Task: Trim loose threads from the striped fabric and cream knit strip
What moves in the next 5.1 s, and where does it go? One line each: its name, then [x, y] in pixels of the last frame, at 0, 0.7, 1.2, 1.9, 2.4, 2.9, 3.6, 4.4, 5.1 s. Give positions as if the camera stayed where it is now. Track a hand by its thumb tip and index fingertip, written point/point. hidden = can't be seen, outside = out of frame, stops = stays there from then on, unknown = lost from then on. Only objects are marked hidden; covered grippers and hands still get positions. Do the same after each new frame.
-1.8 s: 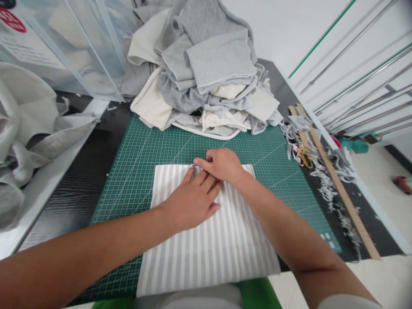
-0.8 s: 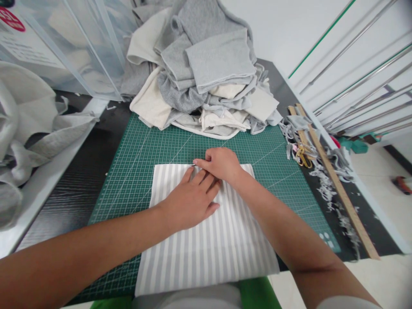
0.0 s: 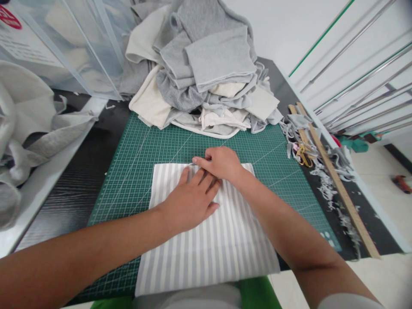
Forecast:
grey and white striped fabric: [205, 223] [204, 223] [205, 224] [205, 224] [205, 224] [208, 224] [220, 224] [225, 221] [229, 223]
small metal thread snips: [196, 163] [193, 163] [193, 163] [193, 164] [193, 161] [207, 165] [222, 165] [213, 168] [218, 154]
left hand: [218, 204]/[220, 182] [218, 204]/[220, 183] [218, 203]/[220, 183] [218, 203]/[220, 183] [218, 203]/[219, 184] [220, 204]/[222, 181] [222, 209]/[224, 188] [224, 207]/[226, 184] [224, 209]/[227, 187]
right hand: [194, 158]/[208, 165] [191, 159]/[205, 164] [190, 159]/[205, 165] [190, 160]/[204, 165] [192, 157]/[204, 163] [206, 159]/[214, 166] [219, 160]/[228, 167] [214, 161]/[222, 174] [219, 148]/[233, 163]

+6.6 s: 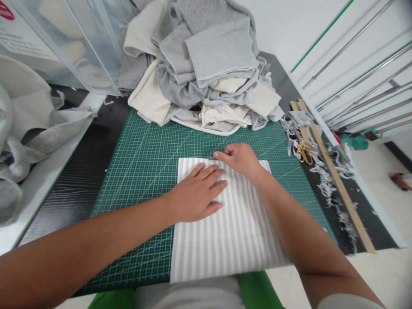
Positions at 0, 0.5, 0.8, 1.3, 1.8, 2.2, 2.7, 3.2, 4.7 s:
small metal thread snips: [216, 157] [215, 157] [214, 158] [213, 158] [211, 159] [211, 159] [211, 158] [209, 158] [205, 157]
right hand: [214, 153]/[230, 161] [213, 153]/[230, 161] [212, 153]/[228, 161] [212, 153]/[224, 161] [210, 155]/[224, 162] [210, 154]/[223, 161] [209, 153]/[224, 161] [208, 154]/[221, 160] [204, 153]/[217, 159]

